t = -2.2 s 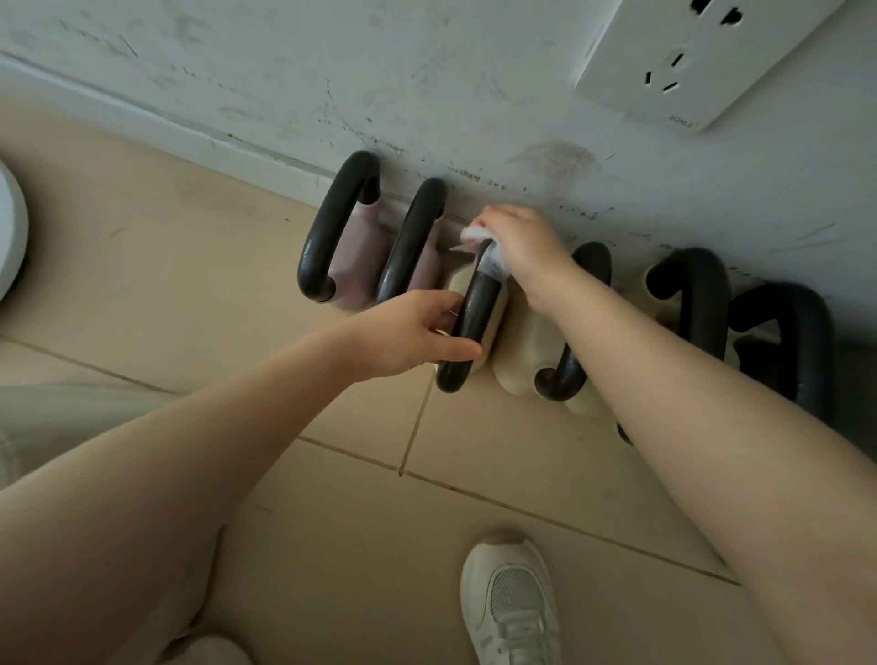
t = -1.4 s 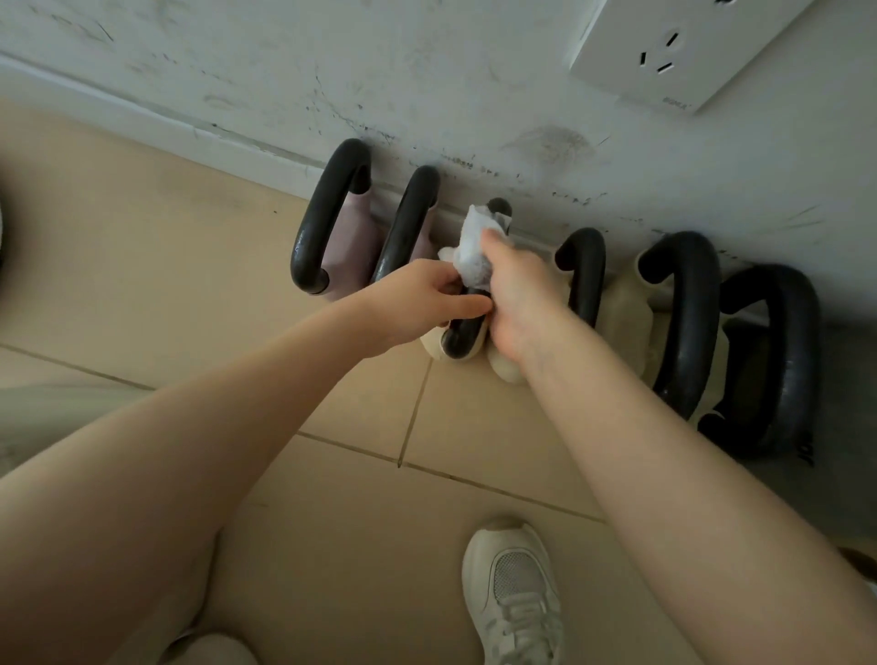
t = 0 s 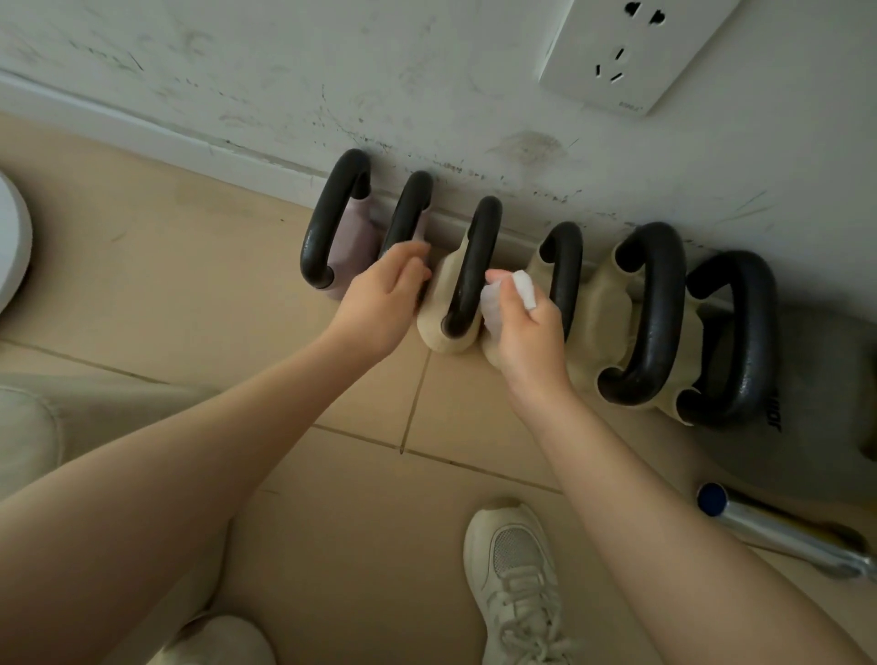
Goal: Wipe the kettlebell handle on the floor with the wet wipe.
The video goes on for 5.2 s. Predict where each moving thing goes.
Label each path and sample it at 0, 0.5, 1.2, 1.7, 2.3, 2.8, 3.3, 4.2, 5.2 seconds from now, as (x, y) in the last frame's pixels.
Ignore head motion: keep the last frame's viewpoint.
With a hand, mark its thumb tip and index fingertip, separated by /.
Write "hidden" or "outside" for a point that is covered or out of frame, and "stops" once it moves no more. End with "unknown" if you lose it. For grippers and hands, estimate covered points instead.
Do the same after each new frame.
white wet wipe: (507, 296) (560, 304) (582, 272) (555, 266) (557, 279) (558, 250) (558, 277) (516, 357) (569, 298)
left hand: (418, 254)/(433, 251) (549, 302)/(544, 317) (561, 247)/(575, 269) (531, 226)/(558, 272) (517, 242)/(546, 274) (515, 226)/(539, 265) (543, 219)/(554, 260) (547, 226)/(550, 268) (520, 226)/(543, 256)
right hand: (509, 274)/(484, 269) (538, 284)/(523, 274) (590, 261)/(579, 282) (552, 257)/(541, 274) (565, 264)/(571, 283) (565, 241)/(548, 259) (535, 284)/(537, 280) (485, 365)/(527, 296) (522, 342)/(528, 328)

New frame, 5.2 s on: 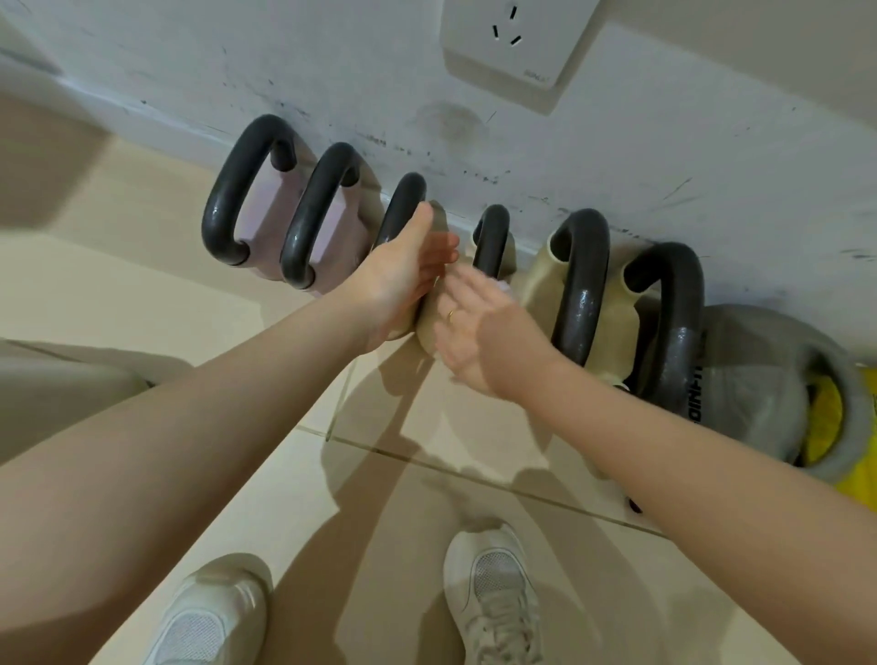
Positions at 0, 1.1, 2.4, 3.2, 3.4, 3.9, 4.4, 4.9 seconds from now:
white wet wipe: (499, 287) (481, 268) (452, 289) (478, 239) (483, 225) (462, 323) (460, 371) (591, 395)
left hand: (433, 206)/(466, 241) (473, 263)/(473, 271) (486, 326)/(472, 279) (478, 320)/(465, 298) (488, 319)/(463, 284) (467, 254)/(466, 289) (468, 360)/(512, 320) (534, 339)/(542, 337)
right hand: (446, 331)/(457, 317) (483, 254)/(468, 266) (457, 253)/(476, 273) (478, 235)/(462, 262) (482, 223)/(472, 237) (443, 338)/(462, 321) (483, 371)/(452, 351) (598, 388)/(601, 385)

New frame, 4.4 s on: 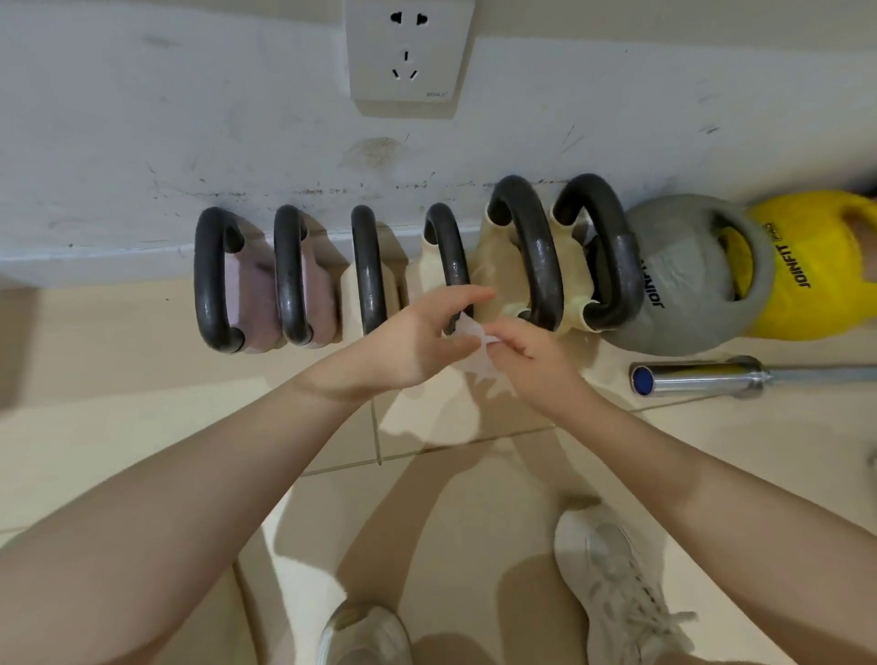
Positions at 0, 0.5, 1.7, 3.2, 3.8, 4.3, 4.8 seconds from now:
white wet wipe: (476, 346) (579, 317) (544, 247) (507, 257) (514, 274) (531, 288) (528, 304)
left hand: (480, 333)/(497, 288) (518, 295)/(523, 291) (532, 238)/(552, 259) (476, 221)/(488, 254) (466, 223)/(494, 254) (515, 193)/(520, 221) (517, 200)/(511, 223)
right hand: (491, 338)/(461, 333) (580, 310)/(582, 306) (551, 236)/(538, 204) (522, 255)/(527, 258) (530, 276)/(525, 275) (540, 347)/(518, 318) (543, 318)/(511, 297)

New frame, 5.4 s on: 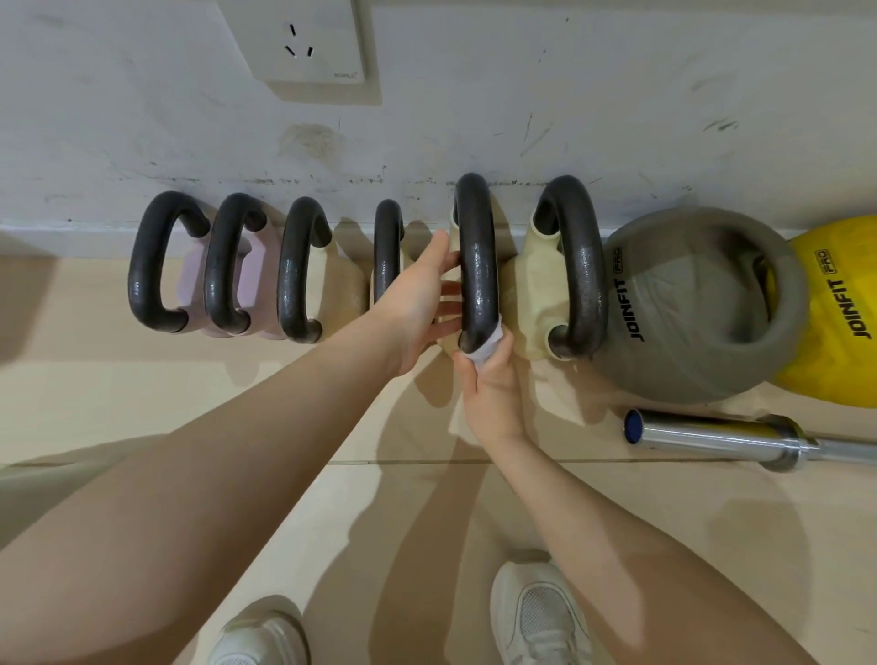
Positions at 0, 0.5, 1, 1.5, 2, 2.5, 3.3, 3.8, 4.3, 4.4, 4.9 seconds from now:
white wet wipe: (485, 346) (492, 333) (452, 228) (471, 241) (462, 197) (473, 211) (608, 271) (577, 311) (552, 343) (565, 286) (606, 324)
left hand: (448, 230)/(479, 256) (444, 223)/(478, 251) (427, 223)/(471, 262) (487, 287)/(486, 284) (488, 323)/(495, 316) (481, 319)/(486, 316) (506, 231)/(504, 182) (575, 216)/(570, 236) (563, 203)/(566, 238) stops
right hand: (455, 348)/(486, 322) (456, 339)/(498, 290) (450, 216)/(441, 222) (445, 233)/(465, 253) (466, 191)/(472, 202) (468, 214)/(464, 236) (625, 286)/(604, 272) (562, 349)/(570, 343) (563, 328)/(554, 312) (558, 345)/(540, 301) (578, 348)/(586, 315)

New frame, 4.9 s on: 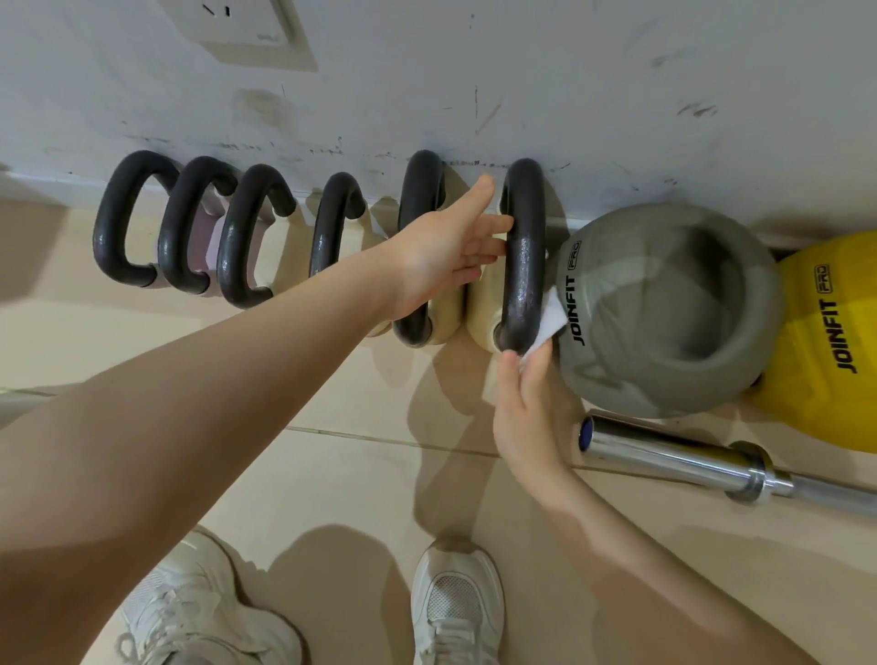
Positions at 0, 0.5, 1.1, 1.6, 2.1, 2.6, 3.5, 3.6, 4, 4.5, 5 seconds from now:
white wet wipe: (547, 322) (525, 285) (499, 240) (499, 237) (510, 199) (520, 167) (552, 206) (552, 236) (522, 231) (535, 335) (542, 328)
left hand: (491, 182)/(513, 227) (478, 165)/(508, 223) (510, 274)/(514, 280) (533, 275)/(525, 273) (530, 307)/(528, 297) (531, 303)/(529, 292) (522, 270)/(529, 275) (512, 271)/(528, 273) (498, 280)/(526, 263) (520, 261)/(520, 259) (491, 268)/(498, 275)
right hand: (510, 344)/(532, 310) (485, 266)/(495, 237) (501, 201)/(505, 228) (494, 210)/(500, 240) (489, 196)/(528, 223) (538, 145)/(513, 182) (551, 225)/(516, 226) (541, 262)/(516, 242) (529, 260)/(542, 217) (541, 322)/(518, 310) (520, 345)/(523, 370)

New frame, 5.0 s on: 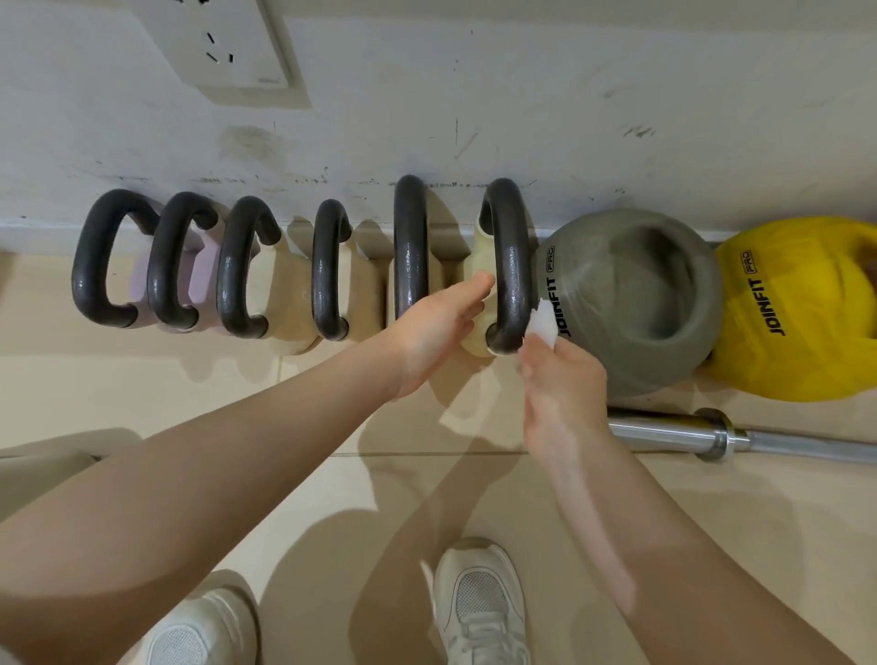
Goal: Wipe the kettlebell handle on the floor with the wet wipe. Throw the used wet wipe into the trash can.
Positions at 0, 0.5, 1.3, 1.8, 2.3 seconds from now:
white wet wipe: (543, 324) (395, 285) (489, 381) outside hidden
left hand: (496, 275)/(492, 283) (411, 303)/(412, 303) (494, 392)/(487, 389) outside unknown
right hand: (523, 342)/(533, 362) (407, 294)/(406, 288) (518, 393)/(523, 345) outside unknown

